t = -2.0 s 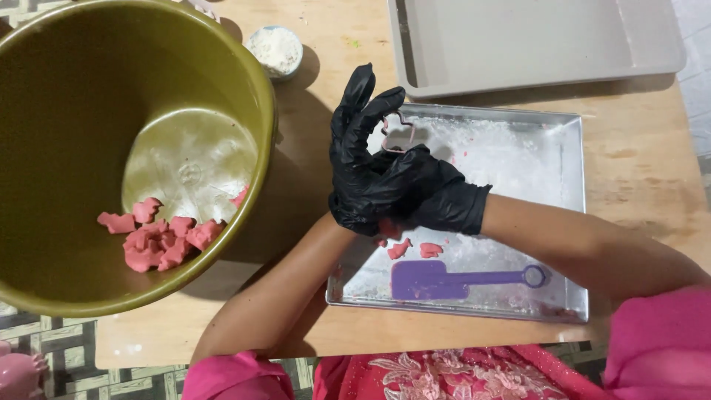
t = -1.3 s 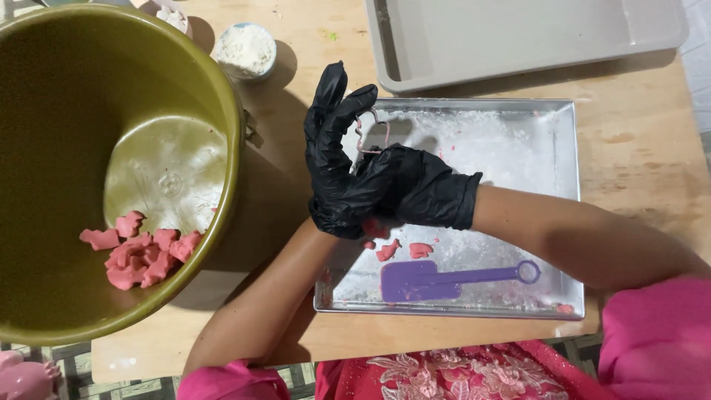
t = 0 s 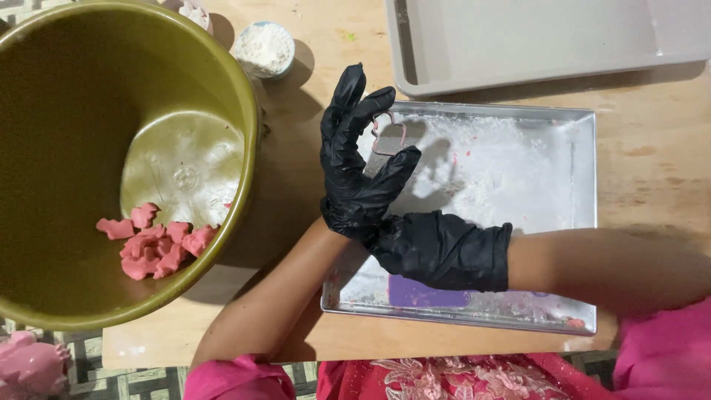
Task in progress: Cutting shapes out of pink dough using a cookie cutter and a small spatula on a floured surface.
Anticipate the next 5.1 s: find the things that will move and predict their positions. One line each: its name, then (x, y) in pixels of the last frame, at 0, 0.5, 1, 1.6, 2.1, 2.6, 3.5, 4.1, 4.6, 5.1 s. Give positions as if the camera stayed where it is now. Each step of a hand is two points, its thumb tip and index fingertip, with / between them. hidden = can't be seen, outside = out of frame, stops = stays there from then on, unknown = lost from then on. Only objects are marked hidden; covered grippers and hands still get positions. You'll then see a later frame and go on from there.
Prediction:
small lump of pink dough: hidden (415, 230) (430, 215) (450, 196) (454, 200) (463, 200) (469, 190) (473, 183) (485, 194) (478, 185)
left hand: (411, 144)/(387, 97) (410, 142)/(386, 96) (412, 145)/(388, 100) (421, 157)/(392, 110) (418, 157)/(386, 107) (415, 157)/(388, 109) (420, 160)/(392, 109) (412, 157)/(396, 104) (424, 163)/(390, 108) (420, 161)/(393, 108)
right hand: (392, 261)/(372, 245) (418, 232)/(396, 223) (431, 253)/(408, 241) (478, 182)/(444, 172) (451, 197)/(439, 190) (434, 216)/(430, 200) (454, 193)/(458, 207) (469, 167)/(453, 164) (443, 205)/(450, 196) (446, 190)/(450, 178)

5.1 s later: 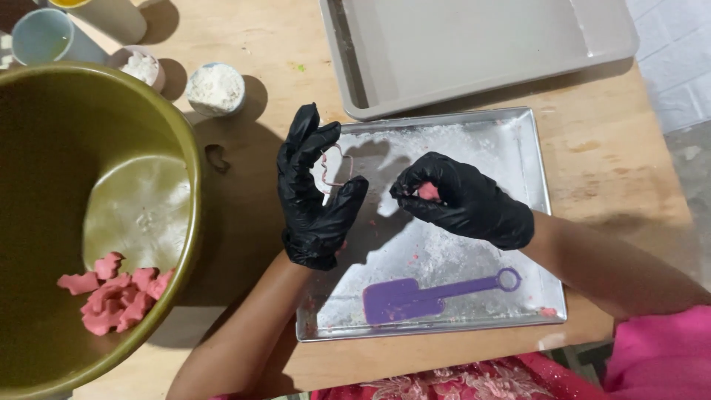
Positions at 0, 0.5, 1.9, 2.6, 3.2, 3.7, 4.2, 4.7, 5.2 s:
metal cookie cutter: (337, 167) (344, 163) (347, 157) (351, 161) stops
small lump of pink dough: (429, 192) (434, 205) (434, 199) (416, 186) (434, 171) (428, 183) (423, 194) (428, 195) (431, 200)
left hand: (369, 176)/(335, 129) (374, 170)/(341, 125) (378, 166)/(349, 124) (373, 165)/(348, 127) stops
right hand: (399, 200)/(402, 189) (405, 215)/(412, 209) (409, 211)/(414, 205) (412, 195)/(395, 169) (418, 178)/(400, 163) (415, 210)/(420, 207) (414, 207)/(400, 169) (411, 208)/(397, 182) (415, 199)/(397, 184)

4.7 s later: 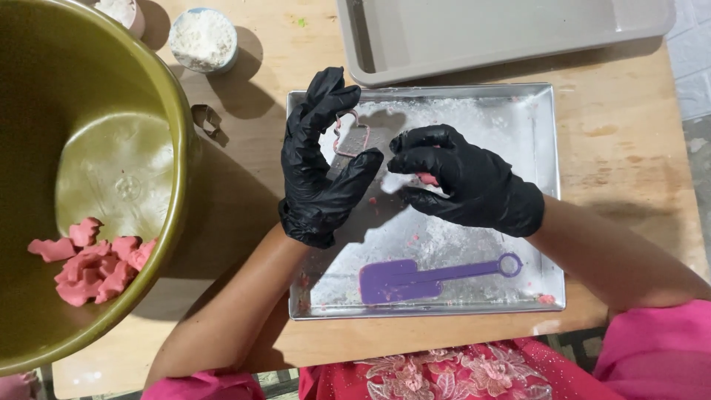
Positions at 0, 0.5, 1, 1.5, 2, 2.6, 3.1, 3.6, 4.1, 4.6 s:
small lump of pink dough: (428, 179) (430, 184) (430, 183) (425, 172) (445, 178) (432, 176) (421, 174) (438, 177) (431, 187) (423, 198)
right hand: (408, 191)/(396, 162) (413, 182)/(396, 165) (416, 176)/(395, 168) (417, 176)/(396, 141) (416, 178)/(419, 170) (406, 211)/(418, 200) (417, 186)/(396, 151) (415, 181)/(401, 158) (419, 203)/(416, 201) (403, 210)/(403, 183)

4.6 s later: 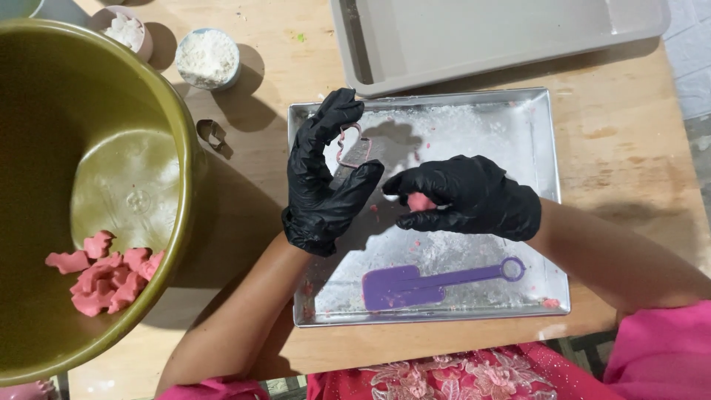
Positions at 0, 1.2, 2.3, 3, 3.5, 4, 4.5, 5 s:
small lump of pink dough: (421, 202) (413, 181) (425, 182) (425, 181) (424, 187) (434, 185) (416, 180) (435, 185)
left hand: (367, 153)/(356, 102) (379, 143)/(355, 99) (367, 138)/(360, 108) (391, 162)/(357, 105) (369, 146)/(358, 107) (397, 176)/(363, 109) (395, 172)/(366, 111) (392, 160)/(356, 107)
right hand: (401, 215)/(400, 188) (399, 183)/(384, 162) (401, 188)/(390, 170) (400, 182)/(394, 164) (405, 201)/(399, 165) (405, 187)/(395, 172) (401, 181)/(383, 164) (408, 188)/(392, 164)

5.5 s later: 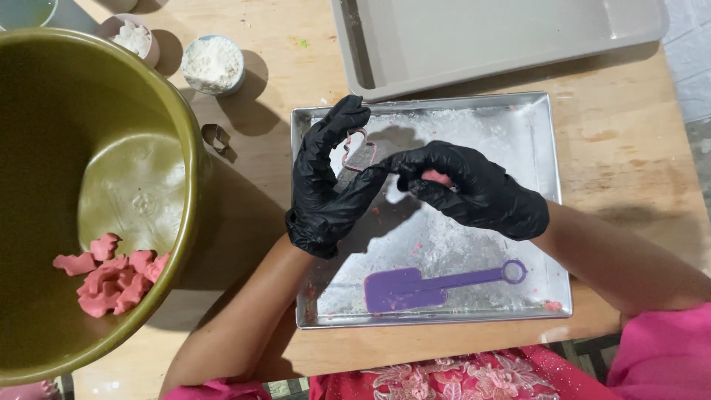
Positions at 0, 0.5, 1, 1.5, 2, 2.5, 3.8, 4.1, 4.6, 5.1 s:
small lump of pink dough: (437, 178) (419, 182) (413, 192) (399, 223) (396, 229) stops
purple plastic spatula: (435, 283) (435, 283) (435, 283) (435, 283) (435, 283) (435, 283) (433, 283) (437, 272) (441, 241) (455, 236)
left hand: (382, 151)/(362, 108) (378, 168)/(359, 111) (384, 167)/(362, 107) (392, 172)/(364, 116) (389, 165)/(362, 114) (388, 169)/(360, 116) (383, 167)/(355, 131) (379, 166)/(354, 130) stops
right hand: (406, 185)/(393, 170) (400, 195)/(391, 160) (401, 205)/(390, 172) (402, 220)/(391, 206) (395, 238)/(385, 218) (415, 230)/(398, 197) (463, 279)/(413, 266) (465, 280)/(417, 252) (453, 247)/(418, 207) (454, 256)/(419, 207)

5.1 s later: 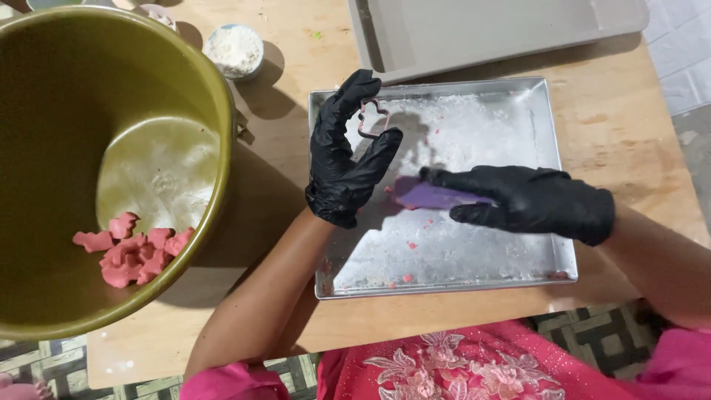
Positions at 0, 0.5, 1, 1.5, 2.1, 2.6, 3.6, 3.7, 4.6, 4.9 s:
purple plastic spatula: (461, 200) (452, 196) (447, 198) (461, 190) (456, 188) (448, 198) (457, 201) (459, 204) (478, 186) (462, 208)
right hand: (461, 219)/(427, 176) (467, 205)/(417, 181) (452, 198)/(407, 186) (486, 187)/(424, 162) (475, 200)/(415, 162) (445, 177)/(400, 176) (462, 187)/(416, 176) (461, 197)/(419, 179) (490, 197)/(445, 157) (454, 203)/(416, 201)

